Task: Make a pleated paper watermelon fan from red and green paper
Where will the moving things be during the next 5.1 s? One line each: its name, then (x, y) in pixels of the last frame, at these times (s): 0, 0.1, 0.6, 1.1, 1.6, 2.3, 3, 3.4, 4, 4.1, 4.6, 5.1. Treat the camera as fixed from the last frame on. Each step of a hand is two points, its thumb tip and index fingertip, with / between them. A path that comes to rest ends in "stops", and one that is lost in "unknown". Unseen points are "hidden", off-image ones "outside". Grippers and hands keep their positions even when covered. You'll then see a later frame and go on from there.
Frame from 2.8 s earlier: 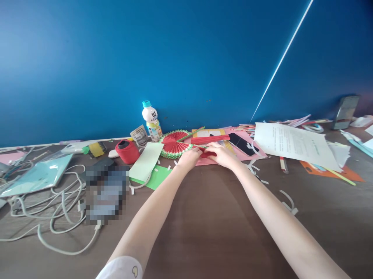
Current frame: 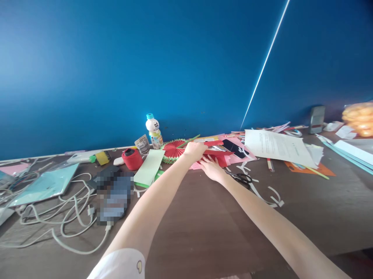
red square paper sheet: hidden (218, 153) (209, 108) (202, 198) (203, 202) (198, 203) (195, 202) stops
pale green paper: (150, 167) (150, 167) (150, 167) (150, 167) (150, 167) (150, 167) (150, 155) (169, 162) (175, 177) (175, 177) (179, 176) (185, 160)
bright green paper: (157, 176) (157, 176) (157, 176) (157, 176) (152, 172) (151, 170) (147, 169) stops
black-handled scissors: (242, 178) (242, 178) (242, 178) (242, 178) (242, 178) (242, 178) (242, 178) (242, 178) (234, 168) (233, 168) (215, 157) (197, 152)
right hand: (201, 164)/(195, 159) (201, 164)/(196, 158) (214, 168)/(207, 167) (236, 172)/(224, 171) (217, 176)/(209, 172) (197, 200)/(189, 185) (198, 198)/(191, 185) (218, 170)/(211, 171) (239, 172)/(233, 172) (237, 169)/(233, 170) (216, 150)/(215, 149) (196, 150)/(196, 150)

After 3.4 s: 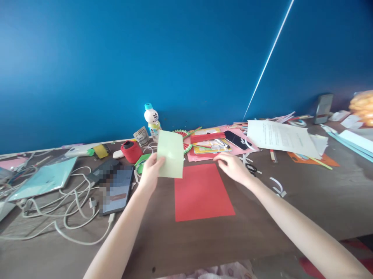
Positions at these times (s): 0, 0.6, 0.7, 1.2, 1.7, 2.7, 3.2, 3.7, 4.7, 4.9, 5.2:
pale green paper: (170, 154) (175, 169) (176, 169) (180, 169) (186, 151) (168, 140) (158, 134) (162, 134) stops
black-handled scissors: (250, 167) (236, 159) (235, 159) (219, 147) (200, 143) (189, 147) (190, 152) stops
left hand: (165, 158)/(165, 156) (173, 171)/(173, 168) (172, 171)/(173, 168) (175, 162)/(178, 159) (179, 149)/(185, 145) (163, 143)/(162, 138) (161, 144)/(154, 131) (164, 145)/(159, 133) stops
right hand: (220, 162)/(213, 163) (242, 163)/(235, 163) (240, 160)/(235, 161) (219, 141)/(218, 139) (198, 141)/(197, 141) (191, 157)/(186, 150) (190, 166)/(191, 162) (188, 165)/(191, 161) (189, 161)/(193, 160) stops

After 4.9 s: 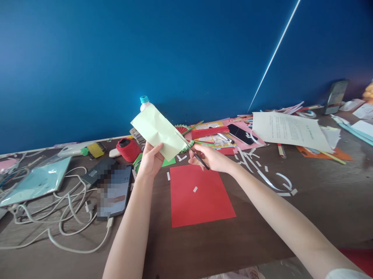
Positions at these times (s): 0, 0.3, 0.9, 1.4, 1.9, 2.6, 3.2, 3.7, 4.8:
pale green paper: (159, 133) (159, 133) (160, 138) (162, 138) (162, 139) (168, 141) (170, 144) (171, 145) (175, 146)
left hand: (163, 144)/(156, 129) (163, 143)/(157, 130) (162, 142)/(158, 131) (164, 143)/(161, 133) (163, 143)/(161, 133) (168, 144)/(169, 138) (160, 138)/(166, 138) (168, 142)/(169, 139) (173, 145)/(174, 142)

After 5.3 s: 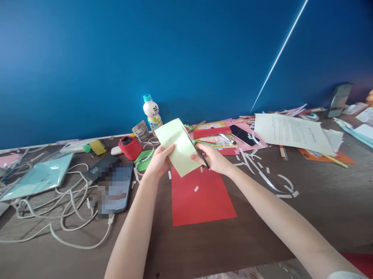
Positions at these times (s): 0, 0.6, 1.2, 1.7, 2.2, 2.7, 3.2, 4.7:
pale green paper: (178, 146) (176, 150) (178, 150) (178, 150) (179, 151) (181, 152) (182, 153) (172, 152)
left hand: (176, 145)/(177, 142) (168, 141)/(170, 139) (173, 144)/(175, 141) (174, 145)/(175, 142) (176, 145)/(177, 143) (179, 146)/(182, 146) (182, 147)/(186, 150) (164, 145)/(165, 143)
right hand: (190, 160)/(193, 157) (189, 165)/(195, 160) (190, 161)/(194, 159) (190, 161)/(193, 159) (190, 159)/(192, 158) (190, 157)/(194, 157) (191, 155)/(192, 154) (197, 150)/(199, 161)

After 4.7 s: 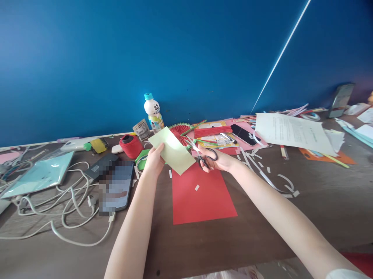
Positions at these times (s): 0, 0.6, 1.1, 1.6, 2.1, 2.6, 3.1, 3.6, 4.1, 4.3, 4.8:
pale green paper: (173, 150) (166, 147) (175, 148) (210, 132) (213, 138) (215, 136) stops
bright green paper: (143, 159) (143, 159) (143, 159) (151, 158) (150, 158) (163, 146) (173, 136) (185, 146) (166, 139) (159, 136) (166, 138)
black-handled scissors: (201, 151) (212, 138) (202, 145) (231, 134) (235, 134) (226, 133) (207, 138) (202, 140) (204, 148) (200, 155) (200, 154)
left hand: (164, 144)/(166, 142) (158, 144)/(159, 140) (165, 143)/(165, 139) (170, 161)/(169, 154) (169, 159)/(168, 160) (152, 143)/(154, 143) (151, 129)/(153, 136) (164, 132)/(169, 135) (165, 139)/(163, 132) (158, 138)/(156, 130) (161, 138)/(160, 131)
right hand: (197, 148)/(200, 160) (204, 140)/(202, 139) (197, 151)/(201, 155) (221, 137)/(226, 139) (226, 136)/(229, 137) (217, 137)/(220, 138) (200, 148)/(198, 142) (196, 150)/(201, 152) (198, 155)/(201, 158) (197, 164)/(201, 164) (196, 162)/(198, 162)

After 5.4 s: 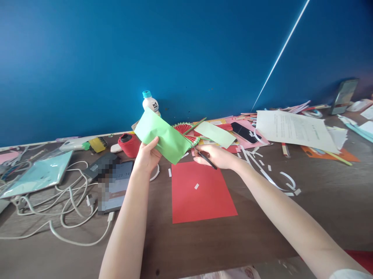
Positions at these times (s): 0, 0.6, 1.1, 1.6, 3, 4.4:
bright green paper: (163, 136) (162, 136) (162, 136) (163, 137) (166, 140) (170, 141)
left hand: (158, 137)/(156, 128) (158, 137)/(155, 128) (158, 138)/(155, 128) (158, 138)/(157, 128) (164, 140)/(163, 132) (169, 141)/(168, 133)

